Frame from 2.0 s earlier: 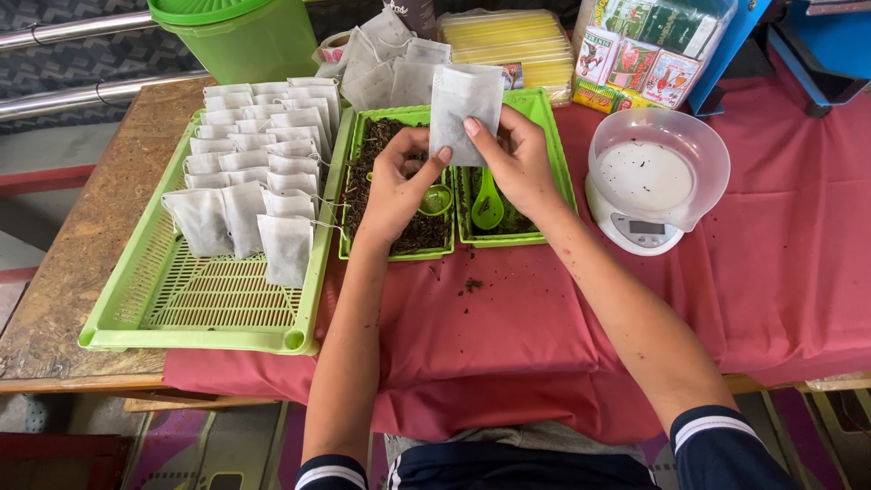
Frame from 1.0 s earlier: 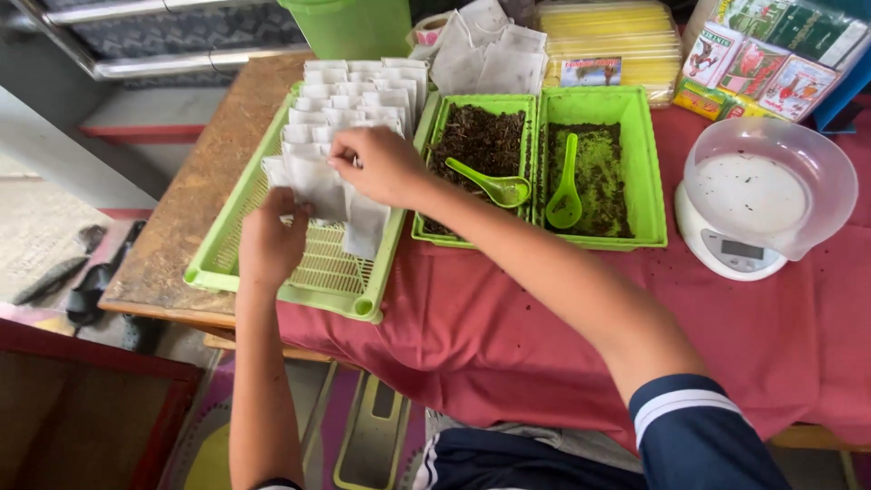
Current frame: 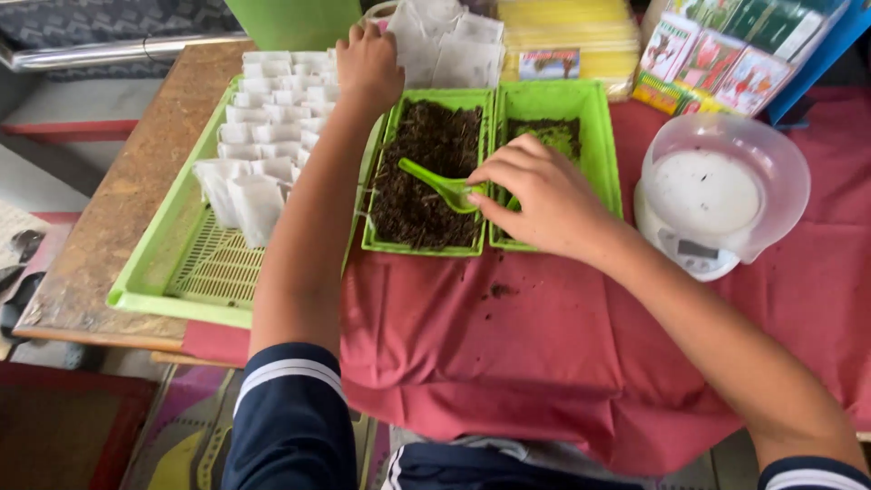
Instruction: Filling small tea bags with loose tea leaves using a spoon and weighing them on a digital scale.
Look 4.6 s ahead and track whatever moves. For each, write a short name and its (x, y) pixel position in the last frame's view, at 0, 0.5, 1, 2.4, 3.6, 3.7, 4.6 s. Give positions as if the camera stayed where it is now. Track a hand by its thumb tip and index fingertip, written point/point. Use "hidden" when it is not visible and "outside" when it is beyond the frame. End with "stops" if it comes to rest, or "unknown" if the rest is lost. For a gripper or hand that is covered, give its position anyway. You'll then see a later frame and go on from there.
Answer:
white tea bag: hidden (426, 13) (489, 63) (505, 151) (494, 152) (473, 141) (373, 119)
green plastic spoon: (445, 188) (445, 188) (445, 188) (445, 188) (445, 188) (445, 188) (440, 95)
left hand: (404, 65)/(389, 36) (402, 35)/(403, 29) (452, 75)/(448, 72) (520, 183)/(503, 117) (470, 141)/(485, 127) (447, 128)/(454, 110) (358, 116)/(367, 92)
right hand: (473, 199)/(472, 180) (434, 79)/(424, 24) (525, 53)/(520, 52) (529, 149)/(529, 139) (527, 144)/(527, 134) (520, 143)/(515, 135) (452, 91)/(439, 75)

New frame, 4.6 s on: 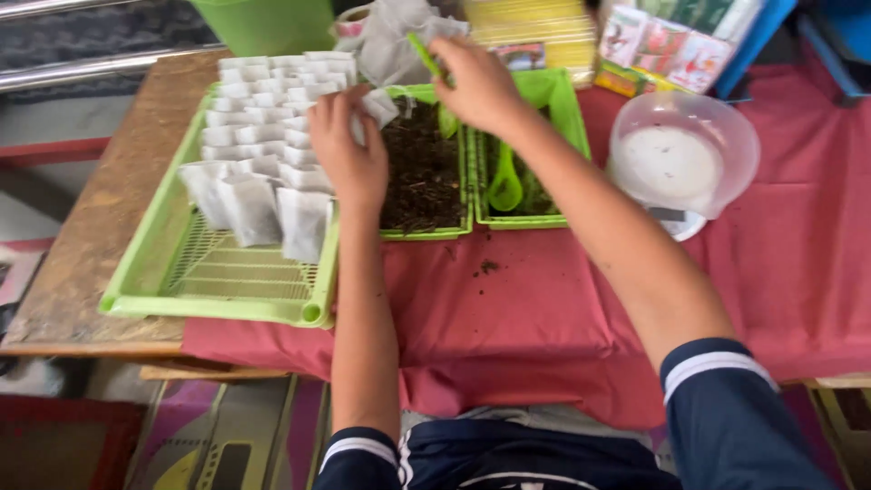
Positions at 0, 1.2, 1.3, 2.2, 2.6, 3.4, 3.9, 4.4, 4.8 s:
white tea bag: (373, 112) (396, 130) (402, 133) (397, 132) (397, 122) (405, 127) (396, 132) (396, 134) (398, 148)
green plastic spoon: (438, 82) (456, 103) (454, 101) (449, 93) (455, 89) (445, 78) (411, 108) (424, 124) (436, 99)
left hand: (358, 110)/(365, 85) (384, 124)/(397, 109) (391, 126)/(404, 111) (404, 117)/(408, 98) (414, 116)/(402, 92) (432, 135)/(396, 132) (423, 134)/(390, 97) (415, 142)/(394, 100) (428, 138)/(391, 97)
right hand: (444, 82)/(430, 67) (452, 83)/(454, 82) (453, 78)/(457, 75) (431, 84)/(439, 86) (451, 75)/(449, 83) (431, 60)/(432, 60) (392, 100)/(392, 99) (405, 124)/(397, 118) (419, 86)/(414, 85)

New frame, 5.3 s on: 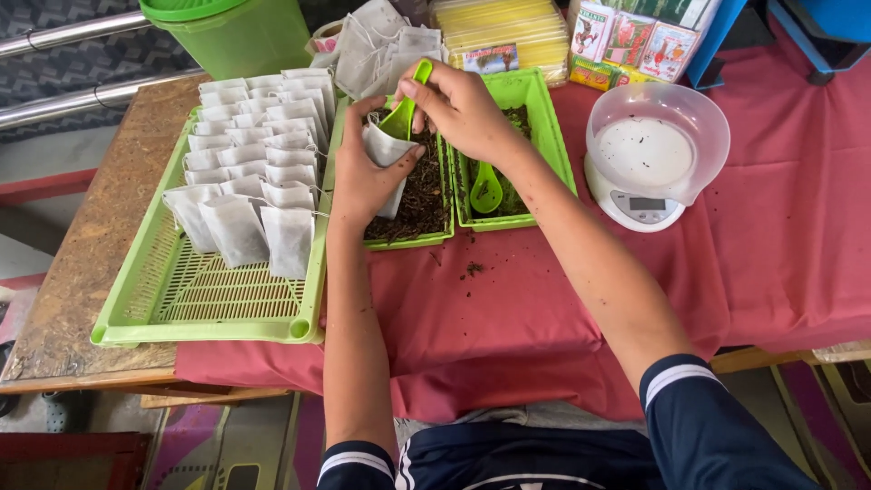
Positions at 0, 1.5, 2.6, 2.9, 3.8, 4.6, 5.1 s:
white tea bag: (389, 162) (346, 135) (355, 135) (358, 135) (368, 139) (341, 135) (345, 139)
green plastic spoon: (406, 106) (395, 106) (396, 130) (406, 111) (352, 112) (387, 151) (391, 132)
left hand: (420, 148)/(383, 102) (361, 139)/(326, 108) (366, 144)/(337, 109) (376, 145)/(343, 113) (389, 146)/(358, 112) (359, 124)/(333, 102) (360, 123)/(343, 100)
right hand: (403, 88)/(398, 101) (405, 107)/(389, 90) (395, 114)/(401, 133) (415, 88)/(415, 106) (359, 103)/(363, 110) (390, 123)/(395, 130) (401, 110)/(401, 110)

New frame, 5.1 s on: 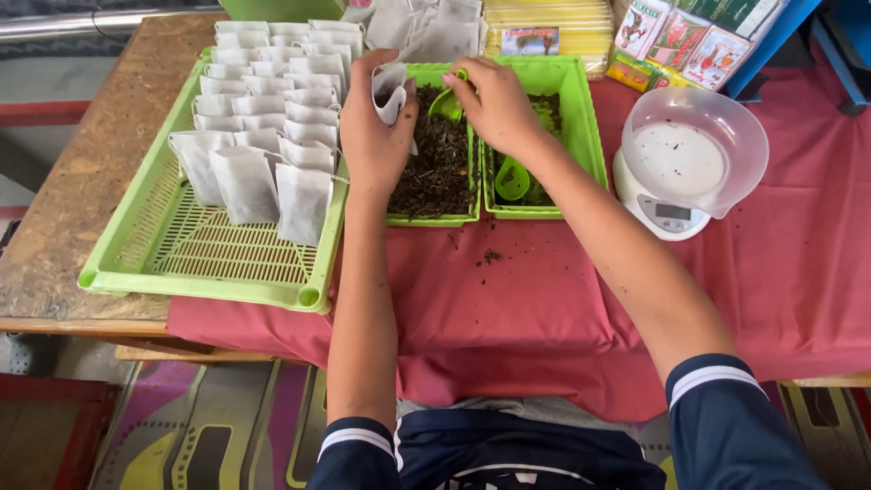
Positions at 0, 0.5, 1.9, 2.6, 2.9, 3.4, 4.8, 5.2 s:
white tea bag: (391, 99) (398, 102) (398, 107) (397, 101) (431, 114) (474, 89) (417, 73) (418, 73)
green plastic spoon: (448, 98) (473, 76) (461, 55) (465, 126) stops
left hand: (409, 84)/(396, 55) (412, 107)/(391, 66) (420, 108)/(398, 71) (414, 84)/(409, 76) (451, 89)/(449, 83) (469, 120)/(438, 57) (394, 77)/(384, 67) (394, 76)/(384, 66)
right hand: (446, 76)/(444, 77) (489, 45)/(479, 60) (503, 2)/(495, 14) (463, 73)/(477, 28) (431, 170)/(450, 144) (471, 127)/(483, 128) (456, 140)/(454, 125) (456, 141)/(455, 127)

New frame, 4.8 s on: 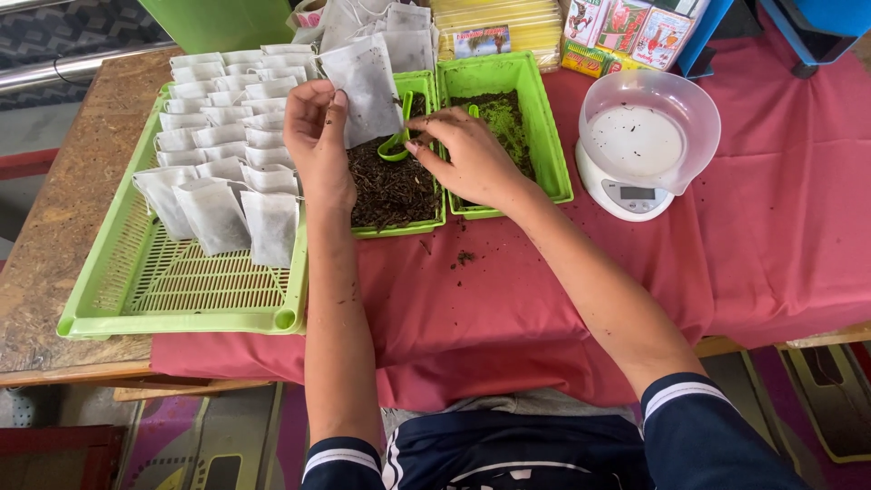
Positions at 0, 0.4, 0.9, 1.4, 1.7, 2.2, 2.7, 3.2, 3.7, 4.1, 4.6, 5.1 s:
white tea bag: (362, 90) (362, 89) (364, 91) (372, 93) (370, 94) (386, 97) (411, 98) (426, 129) (419, 143) (423, 131) (433, 109) (428, 111)
left hand: (340, 96)/(328, 88) (339, 95)/(328, 87) (341, 95)/(329, 87) (349, 97)/(339, 91) (349, 98)/(337, 93) (362, 101)/(351, 93) (402, 118)/(400, 97) (419, 122)/(414, 113) (401, 108)/(393, 124) (395, 103)/(391, 109) (358, 94)/(353, 80) (356, 94)/(354, 81)
right hand: (411, 150)/(408, 135) (411, 151)/(410, 136) (414, 150)/(404, 108) (408, 158)/(406, 109) (434, 141)/(430, 152) (415, 129)/(417, 100) (426, 117)/(428, 106) (434, 103)/(430, 107) (426, 113)/(427, 121) (412, 154)/(415, 128) (439, 124)/(454, 101) (438, 124)/(446, 99)

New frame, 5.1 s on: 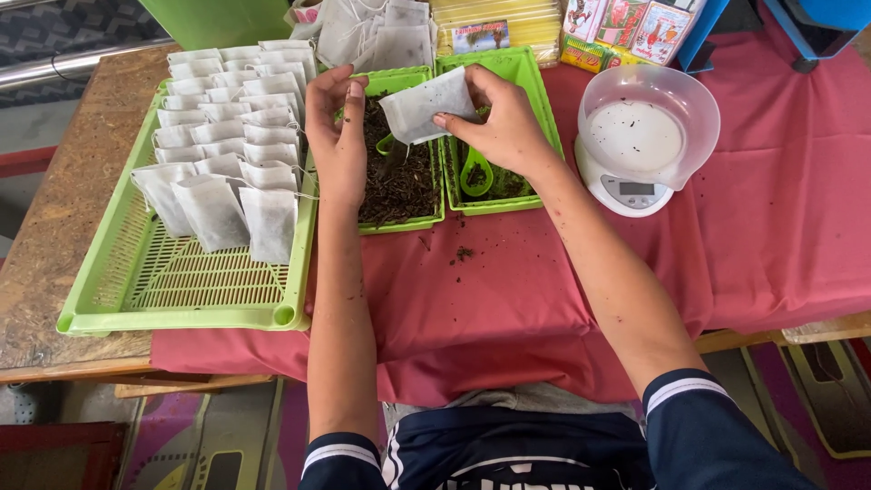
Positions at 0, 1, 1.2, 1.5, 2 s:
white tea bag: (427, 106) (408, 73) (415, 72) (420, 71) (340, 65)
left hand: (355, 89)/(352, 75) (382, 97)/(388, 101) (385, 99)/(392, 94) (387, 100)/(389, 89) (347, 94)/(331, 94)
right hand: (437, 119)/(445, 93) (410, 134)/(406, 121) (412, 135)/(404, 130) (414, 131)/(407, 128) (409, 111)/(398, 98)

